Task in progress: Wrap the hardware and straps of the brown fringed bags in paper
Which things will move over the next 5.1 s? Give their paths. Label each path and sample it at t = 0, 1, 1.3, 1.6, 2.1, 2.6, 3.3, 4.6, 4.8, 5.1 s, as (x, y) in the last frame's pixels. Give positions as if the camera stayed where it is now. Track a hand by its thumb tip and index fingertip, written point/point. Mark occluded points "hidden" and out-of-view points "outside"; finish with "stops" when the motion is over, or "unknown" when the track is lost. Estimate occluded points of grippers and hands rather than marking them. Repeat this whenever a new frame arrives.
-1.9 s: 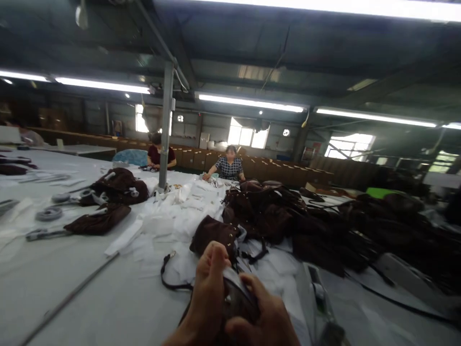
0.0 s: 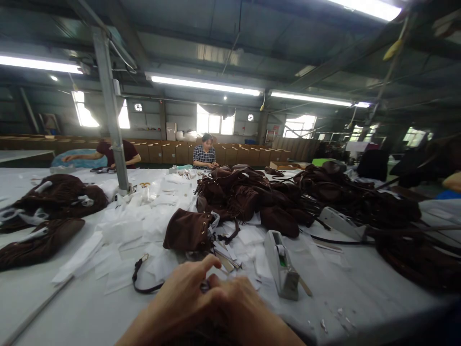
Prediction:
bag strap in translucent white sleeve: (206, 285) (209, 267) (196, 239) (204, 242) (205, 250) (204, 254) (163, 237) (165, 276) (161, 269) (182, 274)
left hand: (220, 270)/(217, 265) (225, 265)/(220, 243) (179, 206)/(185, 211) (215, 226)/(206, 224) (207, 229)/(205, 232) (199, 225)/(199, 226) (161, 209)/(150, 213) (177, 266)/(171, 258) (162, 247)/(156, 252) (195, 277)/(193, 268)
right hand: (207, 293)/(208, 290) (207, 270)/(213, 262) (195, 256)/(205, 251) (194, 267)/(202, 249) (201, 256)/(208, 250) (199, 261)/(204, 260) (224, 267)/(223, 271) (166, 285)/(170, 276) (168, 285)/(175, 273) (180, 292)/(181, 283)

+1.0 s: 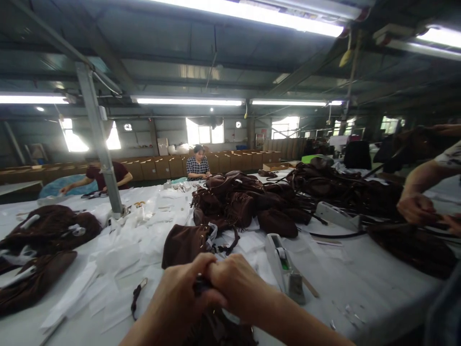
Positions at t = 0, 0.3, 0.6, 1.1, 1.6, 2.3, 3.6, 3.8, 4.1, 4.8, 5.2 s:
bag strap in translucent white sleeve: (202, 284) (185, 256) (194, 258) (198, 266) (198, 270) (157, 259) (161, 301) (157, 294) (179, 296) (204, 294) (200, 324)
left hand: (216, 279)/(211, 256) (164, 225)/(174, 229) (201, 241)/(194, 239) (197, 245)/(197, 247) (189, 241)/(191, 242) (152, 230)/(141, 235) (173, 287)/(166, 280) (157, 269)/(151, 276) (193, 297)/(190, 288) (199, 263)/(201, 270) (202, 302)/(206, 321)
right hand: (202, 287)/(207, 278) (186, 274)/(197, 267) (186, 286)/(194, 266) (196, 273)/(203, 265) (193, 279)/(200, 277) (224, 282)/(224, 286) (164, 311)/(168, 301) (165, 310)/(173, 296) (179, 316)/(180, 306) (205, 295)/(209, 289) (206, 328)/(212, 313)

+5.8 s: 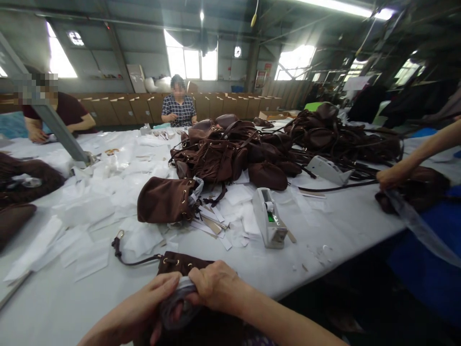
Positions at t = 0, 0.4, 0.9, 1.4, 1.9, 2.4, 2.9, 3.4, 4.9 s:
bag strap in translucent white sleeve: (179, 303) (176, 282) (166, 288) (175, 282) (190, 287) (187, 297) (188, 292) (181, 299) (176, 325)
small brown paper strip: hidden hidden (209, 222) (222, 207) (195, 295) (178, 290) (175, 291) (173, 307) (178, 302)
left hand: (185, 280)/(189, 295) (175, 265)/(175, 275) (160, 274)/(162, 284) (165, 265)/(169, 279) (181, 278)/(186, 287) (180, 306)/(169, 278) (182, 304)/(187, 292) (176, 304)/(178, 303) (179, 297)/(182, 313)
right hand: (183, 296)/(195, 280) (203, 236)/(202, 236) (211, 217)/(215, 215) (229, 216)/(224, 219) (197, 295)/(193, 307) (188, 307)/(176, 306) (181, 303)/(185, 310) outside/(181, 320) (190, 316)/(180, 305)

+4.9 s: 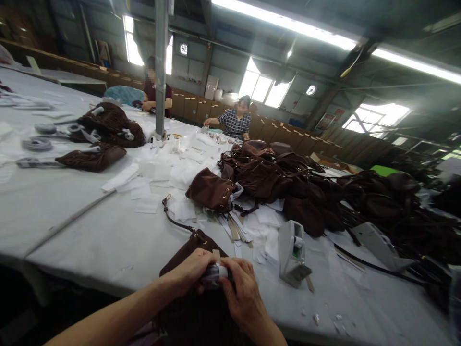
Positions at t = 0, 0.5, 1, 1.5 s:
bag strap in translucent white sleeve: (213, 275) (221, 275) (226, 273) (222, 279)
small brown paper strip: (218, 261) (220, 266) (223, 270) (225, 269)
left hand: (219, 259)/(217, 271) (227, 271)/(221, 281) (220, 269)/(215, 281) (226, 269)/(226, 275)
right hand: (225, 275)/(221, 263) (230, 279)/(223, 245) (230, 268)/(236, 237) (231, 270)/(222, 270)

